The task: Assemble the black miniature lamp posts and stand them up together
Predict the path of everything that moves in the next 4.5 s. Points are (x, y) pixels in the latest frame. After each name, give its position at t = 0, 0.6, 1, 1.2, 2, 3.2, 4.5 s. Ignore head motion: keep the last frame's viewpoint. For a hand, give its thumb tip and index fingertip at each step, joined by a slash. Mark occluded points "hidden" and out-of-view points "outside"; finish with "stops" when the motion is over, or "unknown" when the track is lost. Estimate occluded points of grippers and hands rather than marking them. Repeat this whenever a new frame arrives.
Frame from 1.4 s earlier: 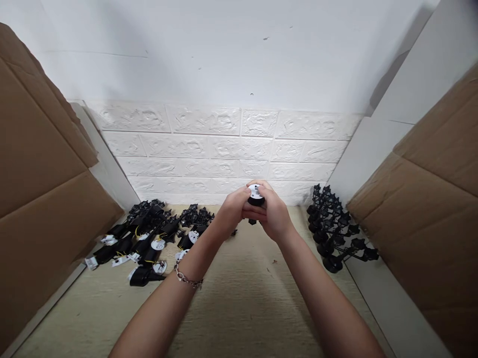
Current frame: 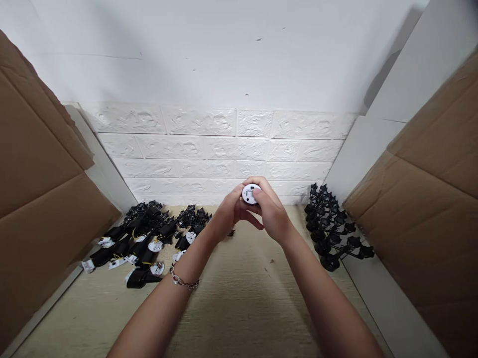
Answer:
black miniature lamp post: (250, 206) (245, 209) (248, 214) (249, 215) (247, 215) (252, 219) (245, 214)
white round lamp base cover: (251, 194) (246, 199) (248, 201) (249, 202) (247, 201) (254, 210) (245, 202)
left hand: (246, 185)/(261, 193) (238, 181)/(257, 200) (245, 184)/(252, 207) (246, 185)/(254, 200) (242, 185)/(252, 201) (250, 191)/(254, 214) (243, 186)/(246, 210)
right hand: (254, 188)/(245, 186) (248, 192)/(237, 178) (253, 187)/(237, 190) (253, 187)/(238, 192) (252, 187)/(237, 190) (251, 186)/(238, 197) (250, 188)/(234, 186)

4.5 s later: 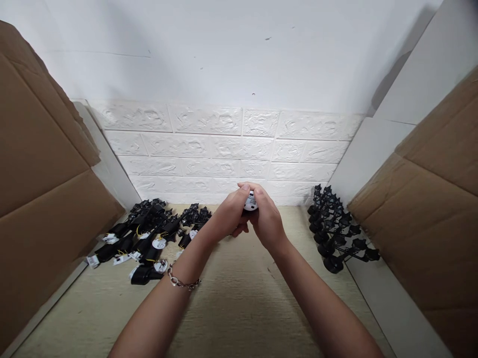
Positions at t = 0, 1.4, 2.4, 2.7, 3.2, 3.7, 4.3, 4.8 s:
black miniature lamp post: (250, 213) (251, 206) (240, 187) (247, 195) (267, 221) (267, 220) (276, 225) (265, 212)
white round lamp base cover: (251, 201) (253, 196) (255, 189) (263, 188) (273, 193) (279, 197) (277, 191) (285, 191)
left hand: (248, 185)/(252, 210) (241, 177)/(267, 196) (235, 176)/(249, 178) (244, 179)/(260, 190) (274, 232)/(270, 194) (285, 233)/(256, 170) (297, 243)/(286, 191) (280, 221)/(275, 201)
right hand: (256, 188)/(240, 185) (266, 178)/(250, 175) (256, 198)/(256, 200) (262, 196)/(266, 184) (263, 194)/(263, 184) (261, 195)/(271, 201) (270, 194)/(269, 191) (290, 198)/(282, 179)

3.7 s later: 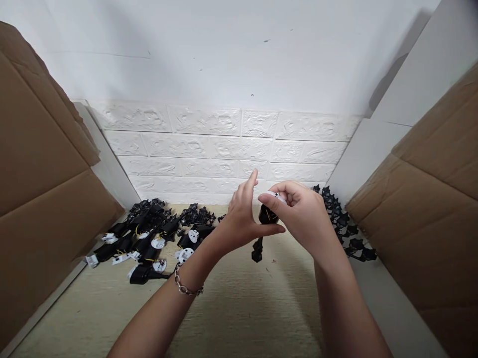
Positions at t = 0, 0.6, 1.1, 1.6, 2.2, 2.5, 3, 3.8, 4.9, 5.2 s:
black miniature lamp post: (265, 220) (274, 225) (263, 212) (259, 214) (261, 221) (258, 219) (257, 210) (247, 200) (250, 194) (249, 191)
white round lamp base cover: (276, 197) (274, 191) (282, 192) (281, 199) (275, 208) (276, 210) (271, 207) (256, 189) (260, 191) (258, 188)
left hand: (283, 233)/(254, 171) (294, 242)/(284, 192) (277, 220)/(272, 201) (271, 227)/(271, 207) (267, 232)/(272, 213) (269, 225)/(281, 209) (266, 221)/(273, 192) (258, 201)/(247, 166) (256, 202)/(265, 184) (256, 200)/(255, 172)
right hand: (259, 195)/(269, 201) (268, 194)/(267, 191) (287, 199)/(280, 179) (287, 208)/(277, 187) (279, 216)/(263, 198) (280, 217)/(263, 203) (272, 216)/(259, 196) (257, 193)/(247, 178) (264, 179)/(257, 182) (265, 181)/(256, 178)

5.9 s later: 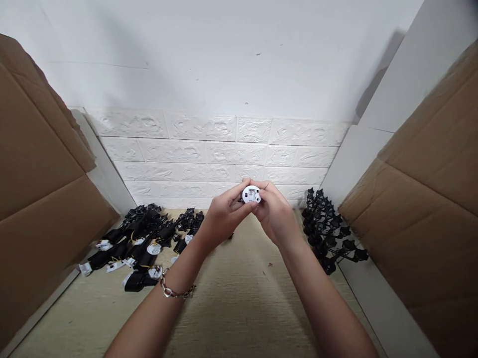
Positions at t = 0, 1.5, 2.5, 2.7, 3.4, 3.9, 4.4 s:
black miniature lamp post: (245, 197) (244, 192) (244, 198) (242, 198) (244, 201) (247, 204) (249, 213)
left hand: (257, 205)/(251, 179) (258, 205)/(248, 175) (253, 199)/(250, 182) (256, 202)/(252, 186) (261, 209)/(259, 189) (261, 202)/(260, 188) (250, 192)/(258, 190)
right hand: (258, 189)/(251, 185) (252, 189)/(245, 192) (256, 184)/(243, 176) (258, 185)/(246, 175) (266, 185)/(241, 188) (260, 187)/(249, 197) (255, 189)/(246, 199)

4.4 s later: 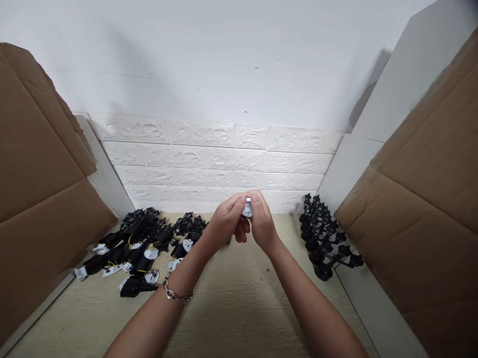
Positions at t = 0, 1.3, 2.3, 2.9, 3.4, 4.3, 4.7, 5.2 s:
black miniature lamp post: (246, 218) (246, 215) (243, 218) (238, 209) (247, 219) stops
white round lamp base cover: (247, 207) (247, 206) (245, 207) (240, 197) (247, 207) stops
left hand: (247, 197)/(255, 196) (245, 195)/(255, 195) (244, 195)/(254, 204) (233, 194)/(233, 182) (240, 195)/(244, 189) (244, 202)/(248, 190) (240, 197)/(247, 189) (248, 208)/(245, 187)
right hand: (253, 194)/(244, 204) (258, 191)/(239, 201) (245, 201)/(241, 190) (243, 197)/(234, 192) (252, 200)/(237, 200) (251, 204)/(242, 208) (256, 198)/(238, 202) (250, 198)/(239, 199)

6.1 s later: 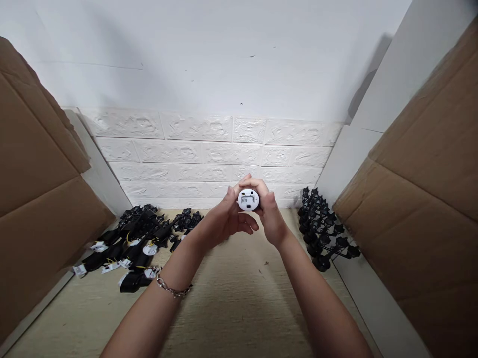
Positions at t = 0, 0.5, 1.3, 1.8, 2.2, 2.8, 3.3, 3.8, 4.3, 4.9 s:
black miniature lamp post: (249, 207) (248, 207) (250, 190) (229, 184) (241, 203) (245, 214) (246, 216) (248, 216) (247, 216) (244, 213)
white round lamp base cover: (248, 200) (250, 207) (258, 223) (245, 198) (241, 193) (246, 202) (246, 202) (248, 198) (248, 197) (244, 201)
left hand: (236, 184)/(252, 179) (249, 195)/(259, 191) (268, 225)/(271, 213) (247, 203)/(246, 180) (240, 192)/(246, 181) (246, 195)/(255, 197) (246, 195)/(256, 195) (248, 197)/(259, 194) (247, 196)/(258, 197) (241, 191)/(254, 194)
right hand: (270, 191)/(241, 189) (273, 186)/(243, 187) (278, 175)/(270, 175) (255, 194)/(251, 181) (251, 183)/(235, 187) (248, 190)/(240, 198) (250, 191)/(241, 200) unknown

